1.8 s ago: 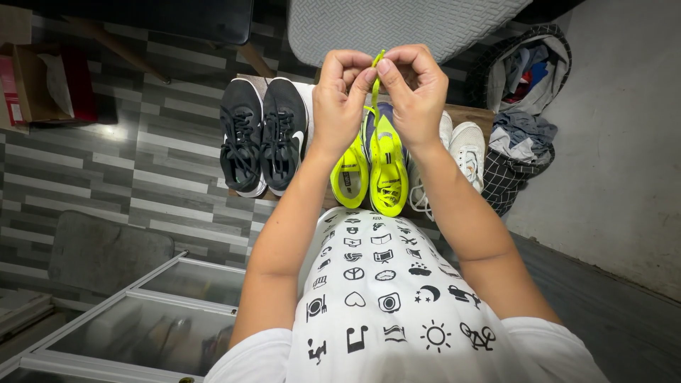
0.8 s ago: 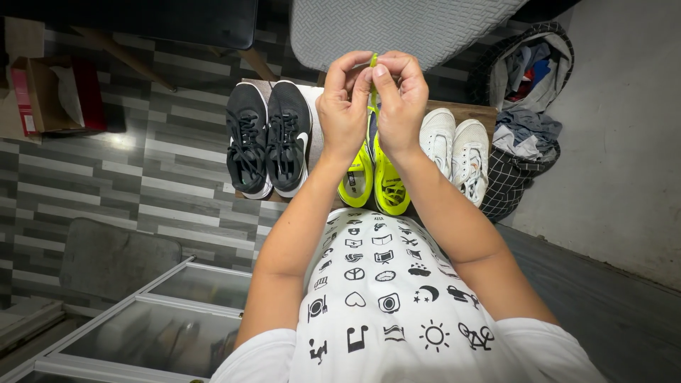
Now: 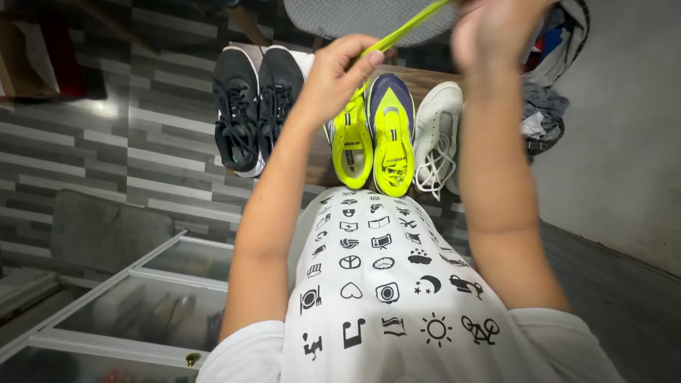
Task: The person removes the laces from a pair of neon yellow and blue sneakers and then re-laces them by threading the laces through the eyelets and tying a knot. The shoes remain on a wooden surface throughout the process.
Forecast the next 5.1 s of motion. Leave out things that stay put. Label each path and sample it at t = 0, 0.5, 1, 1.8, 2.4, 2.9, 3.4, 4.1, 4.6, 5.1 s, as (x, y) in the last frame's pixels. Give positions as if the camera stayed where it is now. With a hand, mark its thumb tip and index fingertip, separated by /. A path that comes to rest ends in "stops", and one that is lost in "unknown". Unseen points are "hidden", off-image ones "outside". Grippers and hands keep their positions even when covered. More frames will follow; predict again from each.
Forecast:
neon yellow shoelace: (394, 36) (399, 43) (378, 70) (362, 67) (364, 74) (384, 65) (372, 80) (389, 80) (400, 74) (382, 79)
left hand: (380, 54)/(382, 48) (355, 33)/(359, 46) (360, 39)/(359, 24) (368, 43)/(370, 32) (347, 95)/(341, 92) (368, 62)/(362, 54) (362, 93)/(363, 83) (355, 91)/(360, 86) (369, 84)/(361, 86) (299, 99)/(296, 101)

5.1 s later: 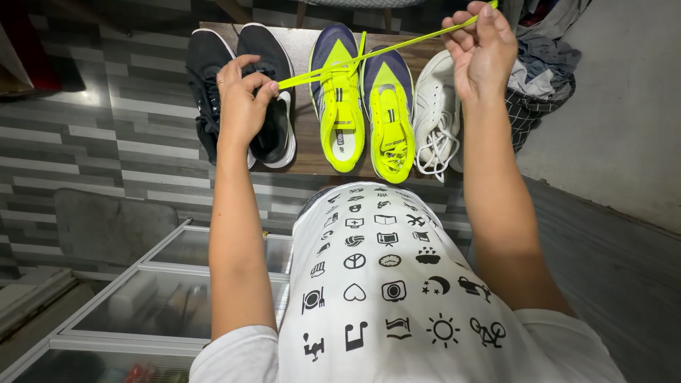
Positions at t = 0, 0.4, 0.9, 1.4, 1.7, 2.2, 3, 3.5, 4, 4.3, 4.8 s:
neon yellow shoelace: (364, 56) (383, 50) (345, 65) (326, 69) (324, 71) (321, 73) (318, 77) (379, 78) (357, 71) (374, 72) (360, 75)
neon yellow and blue sneaker: (338, 98) (338, 98) (338, 98) (372, 96) (371, 95) (372, 93) (369, 91) (354, 86) (350, 83) (340, 84) (340, 87)
left hand: (275, 88)/(273, 90) (377, 69)/(375, 38) (325, 41)/(324, 31) (373, 80)/(368, 80) (369, 75)/(365, 75) (366, 78)/(363, 77) (369, 76)/(365, 74) (354, 89)/(336, 41) (348, 85)/(311, 40) (338, 86)/(297, 48) (333, 86)/(313, 67)
right hand: (491, 9)/(475, 8) (423, 34)/(412, 33) (378, 68)/(379, 58) (390, 88)/(390, 81) (394, 83)/(388, 77) (394, 83)/(386, 76) (385, 84)/(378, 74) (472, 69)/(473, 64) (378, 82)/(379, 74) (472, 79)/(471, 68) (374, 80)/(374, 74)

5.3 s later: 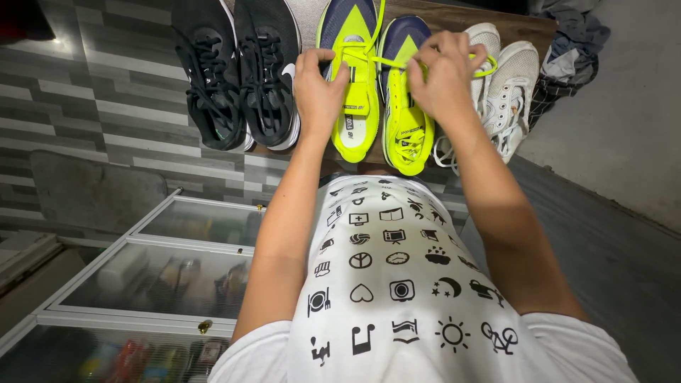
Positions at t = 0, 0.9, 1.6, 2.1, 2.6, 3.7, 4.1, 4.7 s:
neon yellow shoelace: (383, 61) (369, 47) (341, 30) (367, 44) (390, 39) (423, 47) (430, 48) (426, 54)
left hand: (342, 66)/(329, 56) (370, 56)/(359, 40) outside/(313, 12) (366, 59)/(365, 11) (315, 55)/(319, 66) (353, 76)/(336, 53) (345, 71)/(337, 53) (334, 68)/(337, 54)
right hand: (408, 65)/(413, 63) (359, 5)/outside (353, 34)/(354, 46) (368, 33)/(373, 36) (459, 22)/(458, 29) (366, 66)/(367, 63) (358, 64)/(359, 61) (357, 62)/(359, 59)

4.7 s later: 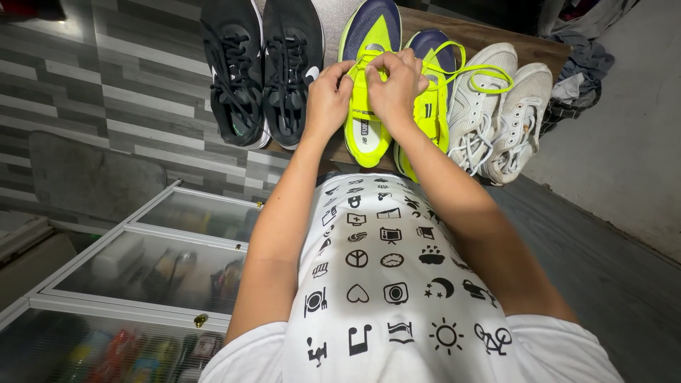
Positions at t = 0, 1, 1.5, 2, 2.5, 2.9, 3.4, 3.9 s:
neon yellow shoelace: (438, 69) (361, 64) (356, 65) (370, 62) (381, 61) (382, 65) (373, 63) (372, 63)
neon yellow and blue sneaker: (365, 83) (361, 82) (363, 82) (380, 82) (382, 84) (386, 85) (381, 82) (376, 83)
left hand: (347, 75)/(351, 62) (323, 45)/(319, 41) (323, 69)/(325, 42) (279, 33)/(277, 34) (364, 67)/(353, 66) (359, 66)/(354, 67) (361, 72)/(356, 65) (354, 72)/(355, 71)
right hand: (369, 70)/(372, 68) (370, 74)/(370, 64) (373, 75)/(376, 63) (396, 80)/(410, 49) (392, 79)/(402, 63) (404, 77)/(410, 66) (385, 77)/(381, 57) (381, 62)/(389, 58)

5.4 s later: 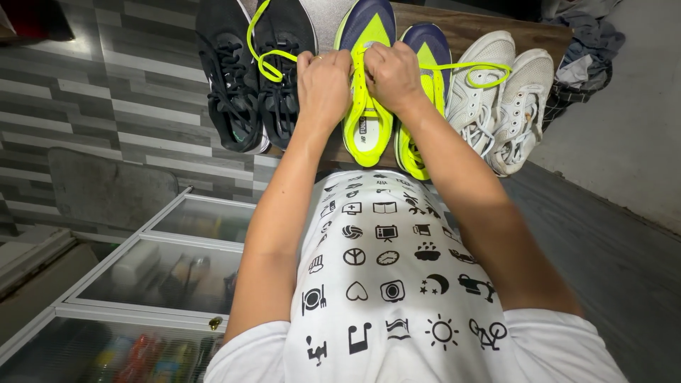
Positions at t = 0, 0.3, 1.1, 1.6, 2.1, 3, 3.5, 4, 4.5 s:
neon yellow shoelace: (359, 59) (359, 61) (360, 62) (369, 60) (368, 57) (361, 59) (381, 61) (378, 68) (358, 63)
neon yellow and blue sneaker: (363, 83) (362, 83) (364, 84) (365, 83) (361, 76) (350, 77) stops
left hand: (349, 69)/(347, 69) (349, 62)/(344, 64) (349, 64)/(345, 63) (360, 95)/(349, 61) (383, 130)/(368, 116) (362, 92)/(353, 75) (364, 98)/(351, 77) (358, 96)/(352, 77) (357, 91)/(350, 70)
right hand: (368, 70)/(373, 68) (370, 65)/(369, 56) (373, 60)/(377, 54) (382, 86)/(392, 47) (382, 80)/(376, 76) (400, 61)/(392, 54) (654, 18)/(643, 13) (575, 33)/(571, 32) (368, 87)/(364, 71)

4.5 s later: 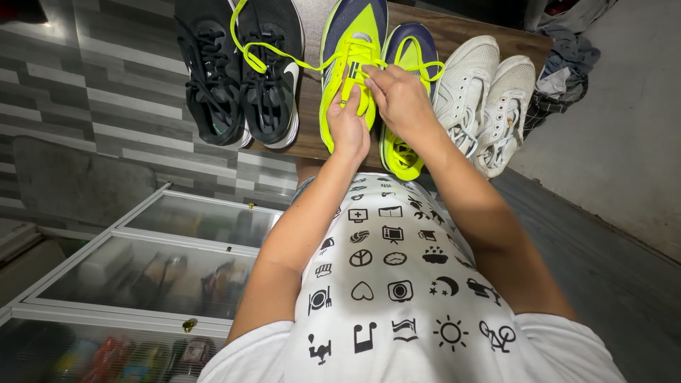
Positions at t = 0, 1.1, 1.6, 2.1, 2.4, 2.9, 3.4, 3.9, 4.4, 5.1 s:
neon yellow shoelace: (362, 59) (348, 54) (346, 53) (341, 55) (341, 53) (351, 51) (348, 51) (346, 51) stops
left hand: (357, 88)/(350, 67) (363, 90)/(350, 69) (366, 93)/(355, 72) (368, 99)/(352, 68) (366, 96)/(353, 70) (355, 80)/(355, 65) (347, 77)/(333, 51) (346, 70)/(339, 58) (344, 77)/(343, 62) (345, 82)/(344, 67)
right hand: (371, 83)/(367, 67) (360, 70)/(365, 70) (361, 67)/(359, 58) (353, 71)/(354, 67) (357, 54)/(359, 53) (381, 36)/(377, 29) (364, 62)/(367, 59) (359, 67)/(358, 65) (357, 67)/(358, 68) (357, 65)/(358, 61)

